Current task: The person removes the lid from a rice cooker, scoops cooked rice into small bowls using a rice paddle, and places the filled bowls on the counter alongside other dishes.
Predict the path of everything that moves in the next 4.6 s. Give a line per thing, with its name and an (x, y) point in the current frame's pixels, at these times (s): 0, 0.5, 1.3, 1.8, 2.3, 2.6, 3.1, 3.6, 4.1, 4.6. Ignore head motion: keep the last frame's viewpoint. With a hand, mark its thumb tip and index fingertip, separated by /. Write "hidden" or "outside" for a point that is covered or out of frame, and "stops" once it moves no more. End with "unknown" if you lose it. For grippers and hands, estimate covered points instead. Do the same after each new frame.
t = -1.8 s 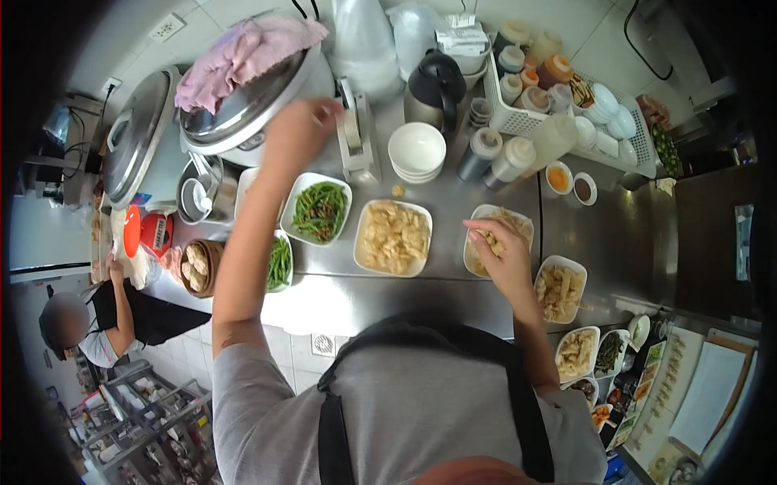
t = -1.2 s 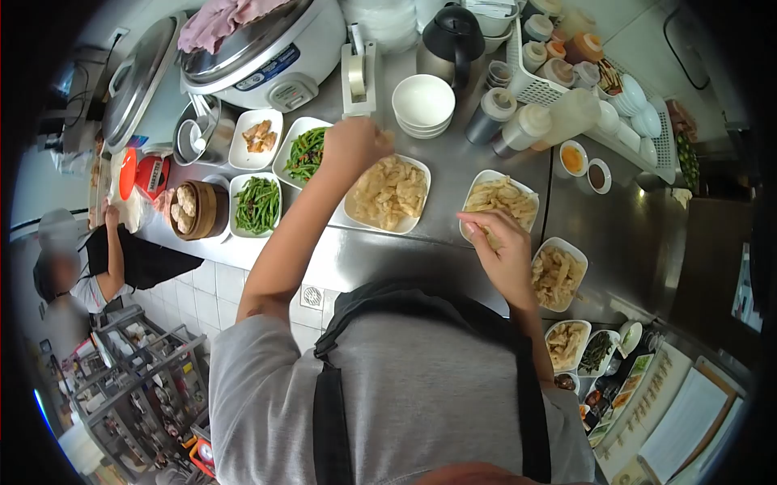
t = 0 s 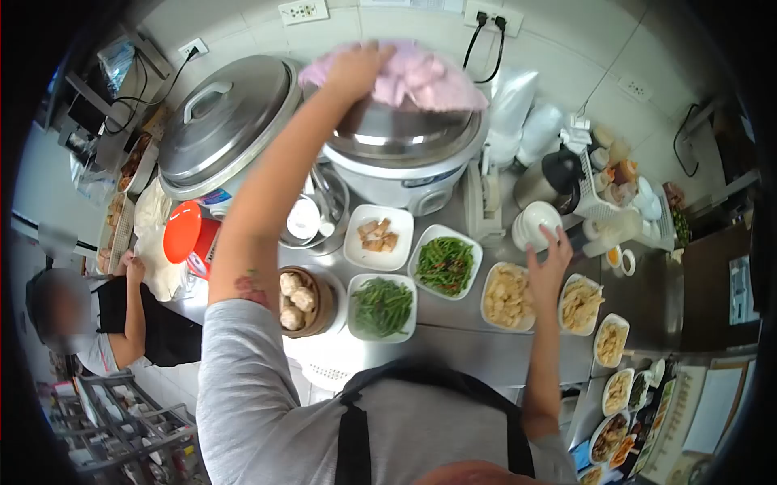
steel rice cooker lid: (398, 119) (231, 116) (231, 125) stops
pink towel: (403, 75) (230, 77) (224, 83) stops
small white bowl: (541, 223) (539, 220) (244, 223) (193, 288) (203, 287) (208, 283) (200, 291) (197, 298) (198, 301) (199, 287)
long-handled white paddle: (322, 194) (322, 194) (322, 194) (322, 194) (310, 180) (311, 196) (313, 181) (342, 223) stops
round metal scoop: (303, 217) (303, 217) (303, 217) (303, 217) (303, 217) (303, 217) (306, 220) (297, 212) (295, 204) (292, 206)
left hand: (375, 69)/(390, 51) (198, 87)/(207, 68) (217, 230)/(259, 209) (180, 307)/(201, 278) (188, 309)/(209, 277) (191, 304)/(213, 274) (185, 313)/(206, 281) (182, 318)/(204, 288) (182, 322)/(204, 291) (182, 308)/(204, 279)
right hand: (528, 250)/(542, 228) (525, 239)/(529, 227) (266, 247)/(249, 220) (314, 203)/(323, 192) (288, 188)/(305, 178) (285, 186)/(305, 170) (303, 201)/(300, 196) (291, 195)/(292, 188) (299, 188)/(304, 181) (286, 189)/(295, 182)

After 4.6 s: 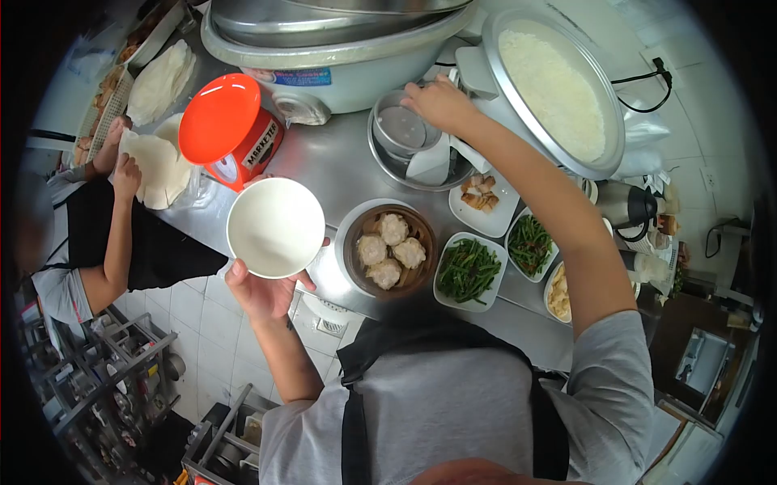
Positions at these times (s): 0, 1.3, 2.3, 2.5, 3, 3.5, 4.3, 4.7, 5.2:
small white bowl: (276, 227) (288, 226) (527, 19) (519, 16) (533, 21) (538, 25) (544, 28) (578, 73) (589, 77)
white rice paddle: (471, 156) hidden (566, 52) (560, 48) (537, 52) (539, 78) (578, 126) (612, 83) (625, 100)
left hand: (233, 259)/(267, 205) (229, 261)/(279, 201) (530, 18)/outside (521, 17)/outside (547, 25)/outside (556, 31)/(510, 1) (561, 49)/(536, 2) (579, 42)/(570, 55) (585, 42)/(591, 65)
right hand: (406, 102)/(418, 98) (451, 132)/(452, 133) (583, 71)/(577, 65) (576, 64)/(573, 65) (551, 59)/(549, 64) (552, 88)/(542, 86) (584, 129)/(591, 144) (616, 108)/(609, 97) (637, 123)/(628, 105)

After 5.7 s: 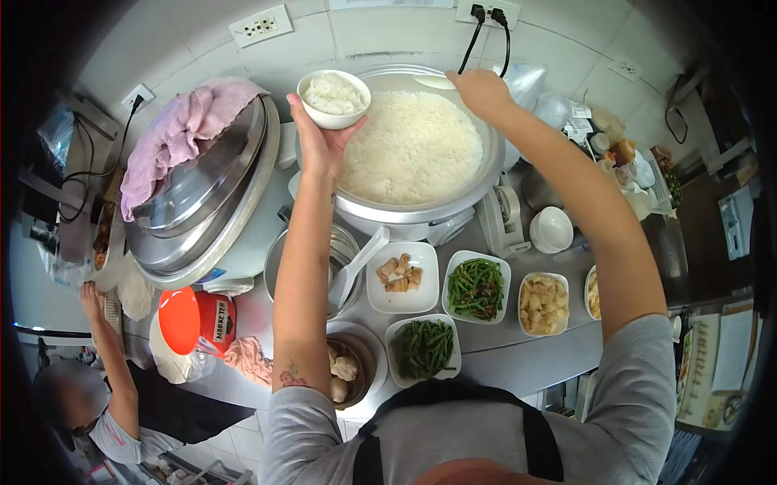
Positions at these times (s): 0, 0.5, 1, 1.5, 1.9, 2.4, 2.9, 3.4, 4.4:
small white bowl: (334, 98) (339, 104) (336, 106) (336, 108) (335, 108) (334, 108) (347, 110) (349, 114) (404, 142)
white rice paddle: (437, 82) (433, 103) (437, 114) (415, 145) (400, 175) (430, 183) (364, 95) (353, 102) (431, 134)
left hand: (287, 97)/(325, 85) (312, 95)/(334, 89) (310, 97)/(328, 93) (313, 99)/(332, 95) (315, 100)/(333, 96) (303, 94)/(326, 92) (331, 95)/(331, 96) (322, 96)/(352, 94) (374, 121)/(401, 113)
right hand: (466, 90)/(453, 80) (458, 104)/(452, 104) (463, 114)/(451, 111) (449, 150)/(441, 144) (430, 176)/(427, 174) (438, 179)/(438, 186) (381, 145)/(385, 104) (399, 152)/(375, 109) (454, 154)/(431, 125)

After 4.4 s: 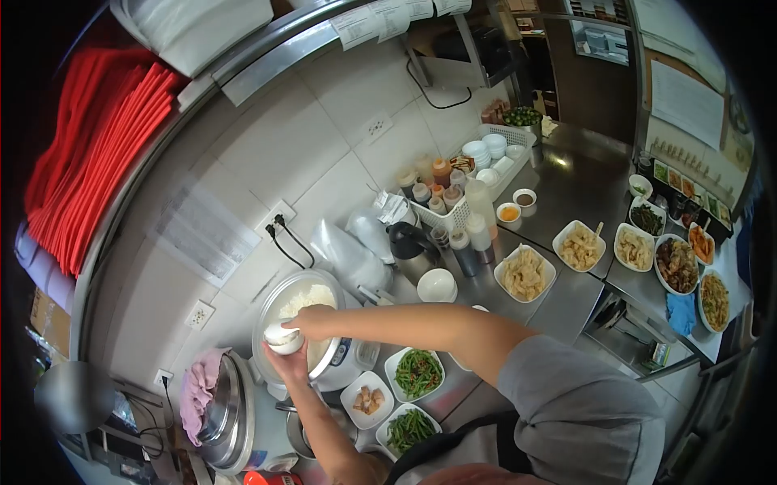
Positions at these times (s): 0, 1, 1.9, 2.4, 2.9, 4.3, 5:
small white bowl: (284, 338) (278, 344) (280, 341) (286, 342) (288, 339) (538, 349) (541, 326)
white rice paddle: (282, 330) (278, 337) (287, 319) (273, 307) (274, 343) (578, 322) (618, 293)
left hand: (261, 342)/(275, 325) (263, 349)/(271, 334) (259, 348)/(274, 326) (259, 345)/(279, 324) (260, 341)/(284, 322) (511, 345)/(527, 335) (578, 280)/(568, 270)
right hand: (298, 329)/(281, 325) (297, 355)/(290, 331) (307, 321)/(287, 315) (292, 308)/(289, 300) (298, 328)/(277, 332) (564, 344)/(558, 352) (606, 302)/(598, 299)

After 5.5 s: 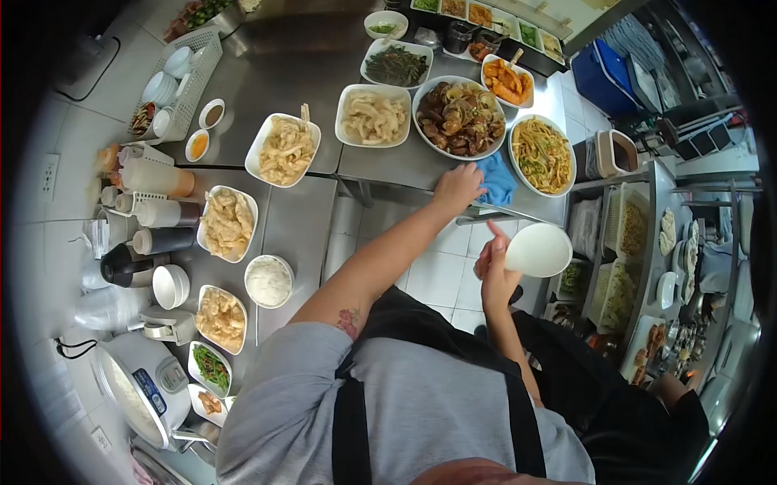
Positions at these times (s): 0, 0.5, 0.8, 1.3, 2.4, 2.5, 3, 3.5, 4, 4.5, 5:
small white bowl: (169, 286) (169, 286) (169, 286) (162, 290) (125, 431) (126, 433) (126, 435) (129, 443) (132, 449) (130, 421) (130, 425)
white rice paddle: (537, 251) (479, 221) (368, 189) (147, 343) (114, 368) (114, 370) (129, 387) (143, 407) (151, 415) (119, 410) (121, 432)
left hand: (486, 194)/(481, 182) (467, 193)/(466, 179) (194, 266)/(187, 256) (148, 299)/(145, 296) (131, 434)/(128, 427) (131, 435)/(129, 428) (129, 438)/(129, 430) (136, 457)/(128, 439) (133, 457)/(134, 450) (125, 433)/(124, 415) (126, 438)/(122, 416)
right hand: (498, 238)/(489, 223) (436, 232)/(433, 213) (365, 233)/(370, 227) (177, 364)/(184, 356) (109, 363)/(108, 355) (110, 365)/(109, 357) (123, 383)/(123, 374) (140, 406)/(139, 399) (144, 411)/(146, 404) (109, 404)/(107, 398) (113, 428)/(111, 421)

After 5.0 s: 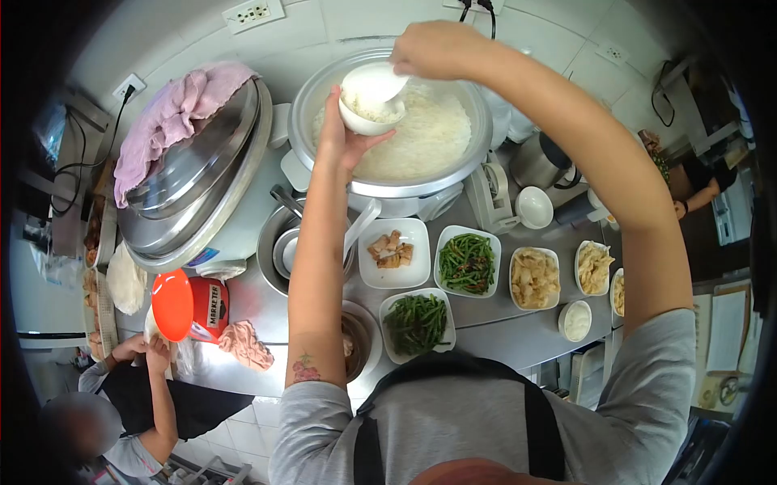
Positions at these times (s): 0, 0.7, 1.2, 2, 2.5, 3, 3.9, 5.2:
small white bowl: (370, 107) (346, 93) (328, 83) (327, 90) (350, 97) (359, 99) (326, 220) (651, 261)
white rice paddle: (378, 82) (384, 119) (378, 144) (407, 159) (367, 77) (445, 54) (532, 171) hidden
right hand: (403, 70)/(402, 68) (410, 118)/(401, 115) (399, 141)/(396, 142) (417, 155)/(431, 159) (399, 109)/(389, 80) (458, 102)/(451, 63) (543, 183)/(546, 181) (637, 287)/(629, 284)

